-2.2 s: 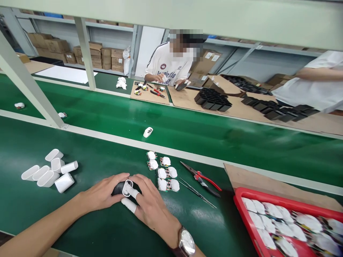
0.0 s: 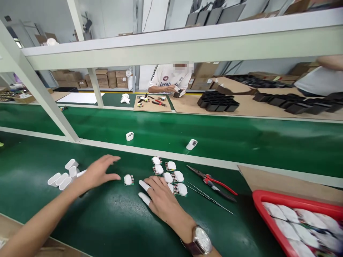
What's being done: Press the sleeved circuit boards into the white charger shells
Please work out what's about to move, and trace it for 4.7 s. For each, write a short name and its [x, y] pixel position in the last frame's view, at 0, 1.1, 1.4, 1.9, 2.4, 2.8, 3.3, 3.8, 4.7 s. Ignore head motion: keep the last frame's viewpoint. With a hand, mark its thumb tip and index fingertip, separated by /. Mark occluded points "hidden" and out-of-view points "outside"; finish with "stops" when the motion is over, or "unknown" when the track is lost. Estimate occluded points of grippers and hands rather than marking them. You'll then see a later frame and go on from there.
white charger shell: [81, 173] [121, 176] [118, 175] [123, 181] [122, 182] [125, 184] [127, 185] [131, 185] [131, 187]
white-sleeved circuit board: [129, 179] [136, 180] [134, 179] [129, 182] [127, 183] [127, 187] [130, 187] [133, 188] [133, 190]
left hand: [118, 179]/[119, 161] [123, 184]/[126, 170] [119, 185]/[126, 169] [125, 188]/[126, 169] [124, 189]/[127, 171] [125, 193]/[128, 172] [123, 193]/[128, 177] [126, 195]/[131, 186] [128, 193]/[129, 181]
right hand: [143, 191]/[142, 187] [142, 187]/[136, 180] [140, 184]/[135, 173] [138, 191]/[130, 180] [138, 192]/[129, 188] [130, 194]/[125, 187] [131, 194]/[126, 187] [160, 186]/[156, 175] [151, 197]/[146, 201]

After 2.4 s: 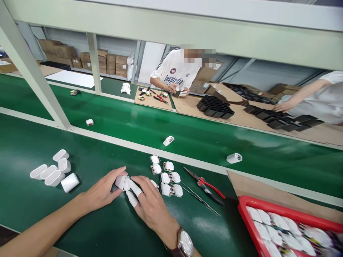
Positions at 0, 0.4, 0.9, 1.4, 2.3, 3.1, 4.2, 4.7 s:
white charger shell: [121, 182] [125, 185] [127, 186] [132, 187] [133, 190] [132, 188] [120, 125] [158, 136]
white charger shell: [70, 183] [70, 183] [70, 183] [70, 183] [70, 183] [70, 183] [70, 183] [90, 176]
white-sleeved circuit board: [126, 183] [125, 186] [129, 187] [132, 188] [132, 190] [133, 189] hidden hidden
white-sleeved circuit board: [89, 122] [89, 122] [89, 122] [89, 122] [89, 122] [89, 122] [89, 122] [159, 142]
left hand: [120, 187]/[125, 168] [120, 191]/[125, 169] [119, 191]/[125, 175] [121, 193]/[128, 185] [123, 191]/[126, 179] [126, 192]/[133, 188] [121, 125]/[115, 125] unknown
right hand: [136, 192]/[128, 188] [127, 194]/[123, 187] [128, 193]/[123, 186] [160, 188]/[158, 176] [149, 197]/[143, 201] [153, 195]/[146, 197] [182, 175]/[174, 165] [148, 151]/[148, 151]

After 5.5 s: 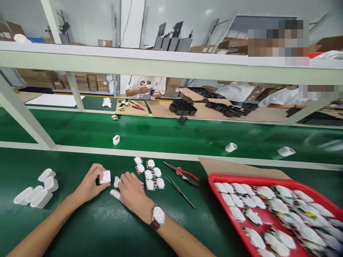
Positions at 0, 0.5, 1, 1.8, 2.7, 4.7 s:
white charger shell: [105, 177] [108, 183] [112, 187] [116, 193] [121, 196] [154, 142]
white-sleeved circuit board: [117, 182] [119, 180] [115, 183] [113, 186] [118, 189] hidden
white-sleeved circuit board: hidden hidden hidden [13, 131] [13, 131] [128, 193]
left hand: [109, 181]/[101, 181] [107, 187]/[106, 177] [109, 189]/[110, 171] [111, 195]/[113, 175] [112, 195]/[119, 193] unknown
right hand: [117, 191]/[122, 189] [125, 189]/[120, 181] [121, 189]/[116, 179] [119, 193]/[114, 186] [120, 194]/[115, 182] [128, 201]/[126, 194]

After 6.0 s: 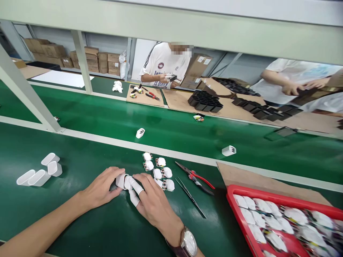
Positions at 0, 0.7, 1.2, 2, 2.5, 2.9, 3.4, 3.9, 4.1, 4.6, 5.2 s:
white charger shell: [121, 181] [123, 184] [128, 183] [145, 135] stops
white charger shell: [54, 168] [54, 168] [54, 168] hidden hidden hidden [60, 173] [112, 175] [112, 176] [110, 182] [114, 187]
white-sleeved circuit board: [128, 182] [122, 186] [124, 188] hidden hidden hidden hidden hidden hidden hidden hidden
white-sleeved circuit board: [56, 119] [56, 119] [56, 119] hidden hidden [126, 188] [119, 192] [127, 197] [129, 201] [129, 184] [119, 188]
left hand: [119, 185]/[125, 171] [120, 189]/[124, 180] [121, 189]/[123, 194] unknown
right hand: [138, 189]/[130, 187] [125, 194]/[121, 184] [128, 193]/[124, 185] [125, 194]/[132, 192] unknown

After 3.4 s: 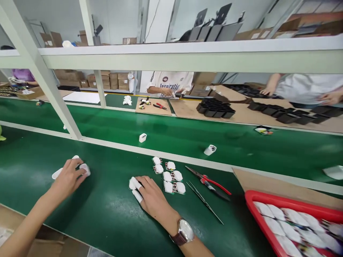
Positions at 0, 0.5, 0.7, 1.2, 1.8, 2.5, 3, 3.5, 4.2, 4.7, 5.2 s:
white charger shell: [85, 170] [126, 172] [126, 172] [125, 176] [128, 178] [126, 177] [133, 174] [142, 168] [159, 163] [155, 132] [155, 132]
white-sleeved circuit board: [133, 184] [140, 186] [141, 187] [140, 173] [133, 176] [130, 177] [135, 181] [140, 181] hidden hidden hidden
white-sleeved circuit board: hidden hidden hidden [91, 125] [91, 125] [91, 125] [91, 125] [91, 125] [91, 125] [125, 134] [139, 183]
left hand: [88, 174]/[87, 175] [125, 180]/[130, 167] [125, 184]/[129, 166] [129, 191]/[131, 169] [133, 188]/[133, 176] [133, 192]/[134, 180] [132, 191]/[133, 184] [132, 191]/[135, 189] [139, 168]/[139, 169] [126, 138]/[126, 132] [93, 161]/[90, 148]
right hand: [137, 189]/[133, 185] [144, 198]/[135, 184] [153, 201]/[141, 198] [145, 186]/[141, 173] [141, 191]/[137, 179] [140, 193]/[135, 185] [136, 192]/[132, 184] [139, 192]/[136, 182] [156, 180]/[151, 172] [156, 183]/[150, 178] [145, 190]/[134, 176]

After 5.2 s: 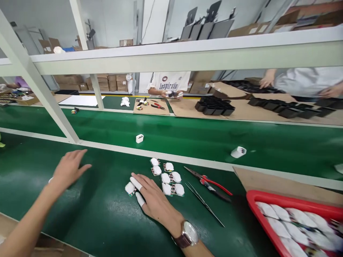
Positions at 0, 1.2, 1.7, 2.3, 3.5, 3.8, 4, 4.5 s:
white charger shell: hidden [126, 184] [128, 187] [130, 191] [129, 188] [131, 187] [122, 137] [119, 136]
white-sleeved circuit board: [130, 188] [127, 170] [128, 171] [126, 178] [133, 178] [139, 181] hidden hidden
white-sleeved circuit board: [156, 171] [156, 171] [156, 171] [156, 171] [156, 171] [156, 171] [156, 169] [149, 178]
left hand: [90, 165]/[87, 152] [127, 190]/[129, 169] [129, 192]/[132, 172] [126, 194]/[131, 174] [129, 192]/[134, 193] [130, 190]/[134, 192] [123, 141]/[124, 140] [77, 172]/[78, 154]
right hand: [142, 193]/[130, 179] [140, 192]/[135, 188] [140, 194]/[136, 193] [132, 195]/[128, 184] [141, 187]/[138, 175] [146, 181]/[142, 172] [157, 176]/[154, 171] [153, 187]/[147, 181]

